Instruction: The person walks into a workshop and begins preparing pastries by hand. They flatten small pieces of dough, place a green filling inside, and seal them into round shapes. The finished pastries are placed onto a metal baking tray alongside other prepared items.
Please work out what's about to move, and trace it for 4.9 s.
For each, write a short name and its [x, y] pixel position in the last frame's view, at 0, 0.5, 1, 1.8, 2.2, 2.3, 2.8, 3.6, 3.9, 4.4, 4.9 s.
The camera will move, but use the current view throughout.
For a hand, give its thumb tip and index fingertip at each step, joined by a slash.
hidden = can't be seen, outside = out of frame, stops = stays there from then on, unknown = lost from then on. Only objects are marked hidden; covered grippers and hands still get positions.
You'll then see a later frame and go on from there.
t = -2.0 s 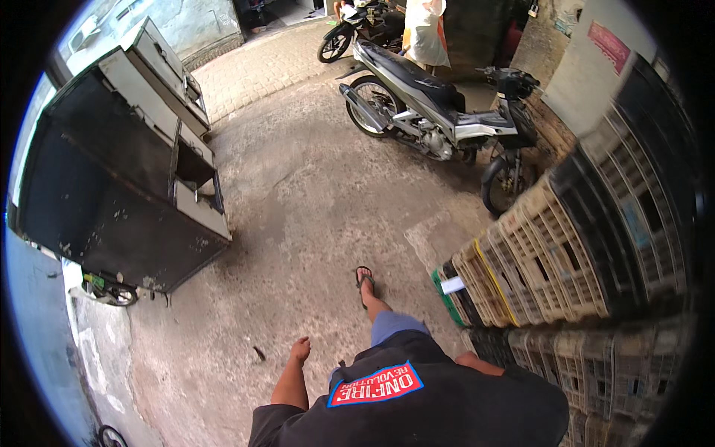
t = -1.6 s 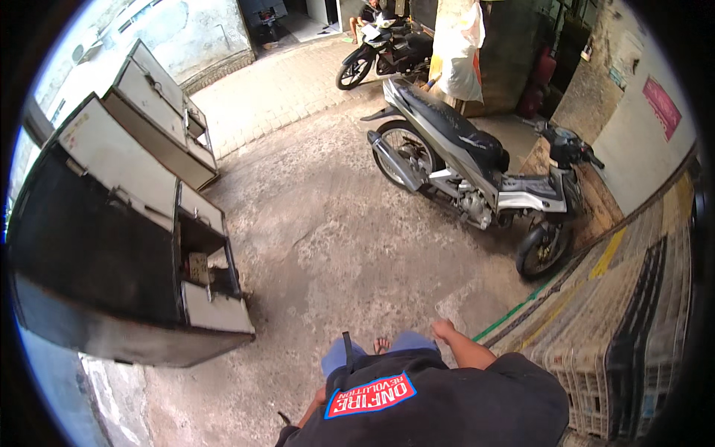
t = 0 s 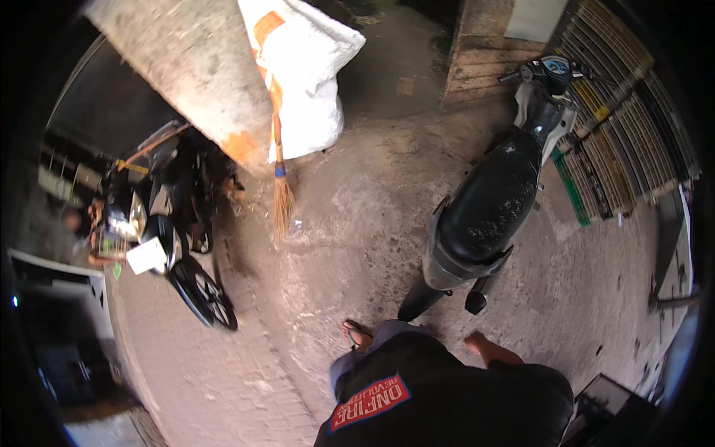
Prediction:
left hand: [339, 388]/[336, 383] [275, 286]/[276, 285] [267, 180]/[269, 187] [363, 119]/[361, 131] [379, 79]/[377, 89] [373, 66]/[371, 74] [369, 26]/[369, 32] outside outside outside outside
right hand: [462, 343]/[464, 344] [392, 331]/[393, 332] [414, 225]/[413, 230] [474, 122]/[473, 127] [442, 84]/[442, 88] [439, 77]/[438, 80] [437, 55]/[436, 58] [410, 10]/[412, 13] [407, 0]/[409, 2] outside outside

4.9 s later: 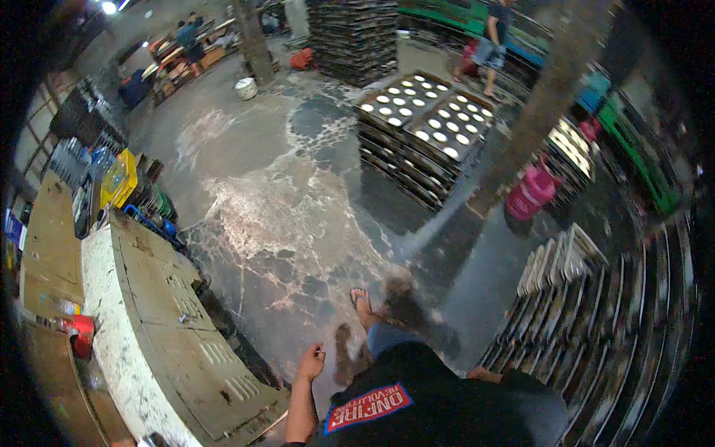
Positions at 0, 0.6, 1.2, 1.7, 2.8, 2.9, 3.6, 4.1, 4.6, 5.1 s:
left hand: [321, 351]/[317, 345] [260, 256]/[261, 261] [218, 149]/[220, 154] [209, 117]/[210, 120] [194, 80]/[195, 83] [191, 76]/[192, 78] [199, 63]/[199, 65] [207, 46]/[207, 47] [218, 27]/[218, 28] [223, 20]/[224, 20]
right hand: [460, 372]/[464, 374] [330, 158]/[332, 162] [290, 123]/[293, 126] [257, 86]/[259, 87] [226, 57]/[226, 58] [224, 60]/[224, 61] [226, 37]/[227, 38] [229, 42]/[229, 43] [237, 25]/[237, 26] [231, 19]/[232, 20]

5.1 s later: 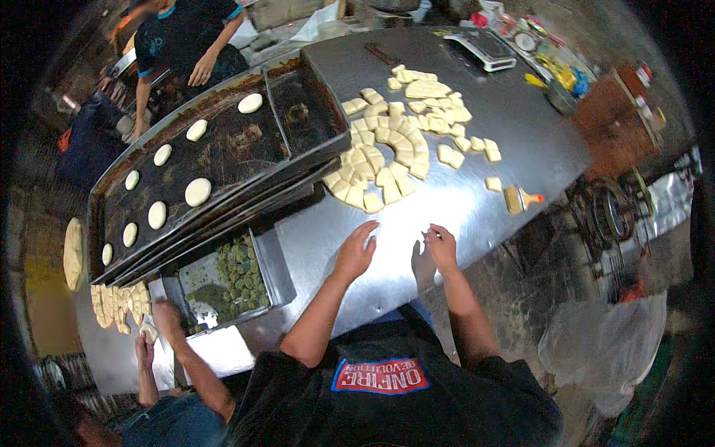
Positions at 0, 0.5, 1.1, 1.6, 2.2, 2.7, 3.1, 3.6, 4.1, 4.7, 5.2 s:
pale dough piece: [392, 192] [424, 196] [243, 311] [215, 332] [205, 331] [191, 324] [184, 314] [165, 321] [175, 338] [190, 354] [223, 333]
green filling ball: hidden hidden hidden hidden [226, 282] [224, 312] [218, 303] hidden hidden hidden hidden
left hand: [376, 239]/[378, 225] [398, 222]/[395, 204] [260, 268]/[280, 279] [228, 323]/[241, 307] [215, 332]/[224, 316] [216, 312]/[217, 302] [209, 310]/[226, 294] [215, 313]/[199, 304] [216, 319]/[220, 301] [203, 307]/[228, 306] [256, 278]/[283, 289]
right hand: [430, 230]/[430, 225] [426, 208]/[429, 203] [281, 274]/[290, 273] [248, 301]/[238, 293] [223, 289]/[224, 279] [221, 297]/[219, 289] [231, 315]/[225, 309] [217, 312]/[211, 305] [236, 324]/[227, 313] [244, 344]/[236, 328] [273, 318]/[265, 311]

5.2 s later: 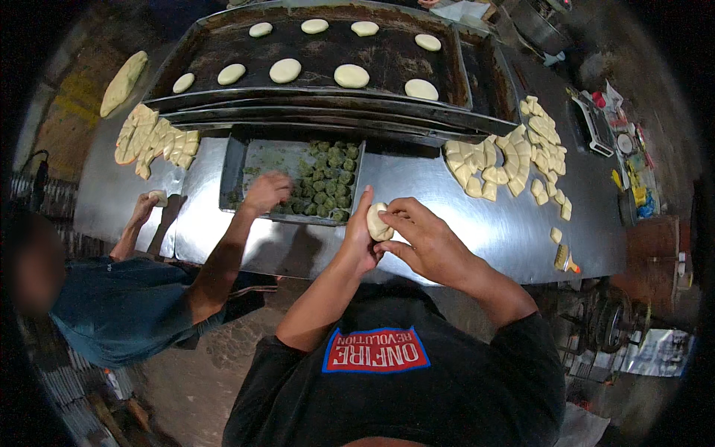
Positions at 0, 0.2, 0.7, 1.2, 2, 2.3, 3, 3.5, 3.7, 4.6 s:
pale dough piece: [379, 221] [407, 234] [411, 234] [414, 234] [393, 238] [389, 237] [387, 246] [393, 260] [401, 253] [414, 243]
left hand: [368, 190]/[391, 214] [396, 214]/[398, 229] [361, 244]/[361, 242] [363, 241]/[362, 239] [382, 223]/[391, 221] [381, 216]/[402, 218] [381, 211]/[399, 227] [389, 222]/[410, 246] [387, 219]/[412, 239] [355, 238]/[356, 237]
right hand: [392, 235]/[391, 224] [415, 234]/[413, 231] [385, 208]/[390, 188] [419, 236]/[420, 223] [401, 239]/[396, 240] [396, 236]/[398, 227] [399, 239]/[400, 233] [404, 256]/[400, 247] [413, 247]/[411, 239] [407, 207]/[413, 190]

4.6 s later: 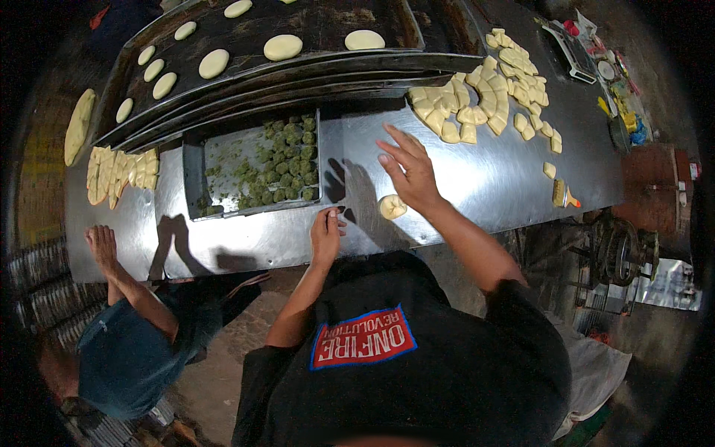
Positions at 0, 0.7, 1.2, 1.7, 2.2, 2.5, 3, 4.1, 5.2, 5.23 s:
pale dough piece: [392, 207] [386, 216] outside [320, 1] stops
pale dough piece: hidden hidden hidden [466, 131] [452, 164] [320, 175] [283, 211] [269, 195] [300, 193] [302, 196]
green filling ball: hidden hidden hidden hidden hidden hidden [292, 172] [262, 202] hidden hidden
left hand: [332, 211]/[335, 210] [329, 210]/[336, 209] [337, 215]/[340, 214] [328, 219]/[333, 219] [344, 203]/[347, 198] [276, 162]/[303, 175] [259, 203]/[278, 192] [246, 191]/[259, 171] [292, 216]/[284, 182] [286, 216]/[284, 185]
right hand: [376, 169]/[380, 149] [393, 221]/[394, 209] [357, 12]/[348, 6] [450, 140]/[453, 136] [451, 161]/[456, 155] [309, 184]/[325, 181] [306, 180]/[297, 170] [276, 210]/[274, 200] [322, 224]/[312, 203] [321, 234]/[307, 212]

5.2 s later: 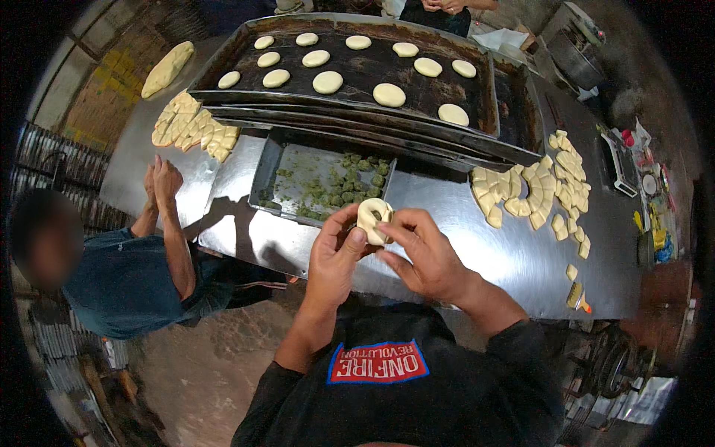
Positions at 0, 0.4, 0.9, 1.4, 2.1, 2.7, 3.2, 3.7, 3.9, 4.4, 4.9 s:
pale dough piece: [427, 66] [427, 66] [427, 66] [427, 66] [427, 66] [427, 66] [427, 66] [427, 66] [433, 58] [411, 100] [358, 108]
pale dough piece: [374, 220] [381, 253] [372, 240] [371, 243] [420, 252] [422, 257] [507, 139] [398, 107] [396, 99] [350, 168] hidden
dark metal baking tray: [351, 65] [351, 65] [351, 65] [351, 65] [351, 65] [351, 65] [351, 65] [353, 70] [348, 65] [315, 113] [287, 136]
left hand: [360, 228]/[363, 206] [361, 234]/[367, 227] [332, 215]/[353, 223] [350, 202]/[374, 227] [386, 250]/[385, 256] [366, 264]/[366, 262] [366, 268]/[365, 267] [367, 275]/[371, 274] [357, 230]/[364, 221] [239, 176]/[264, 150] [257, 244]/[296, 210]
right hand: [383, 253]/[382, 230] [393, 253]/[395, 238] [388, 244]/[385, 232] [383, 256]/[382, 240] [425, 255]/[425, 254] [407, 227]/[412, 208] [520, 157]/[516, 133] [495, 142]/[492, 139] [504, 130]/[498, 110] [480, 222]/[490, 184] [424, 254]/[440, 205]

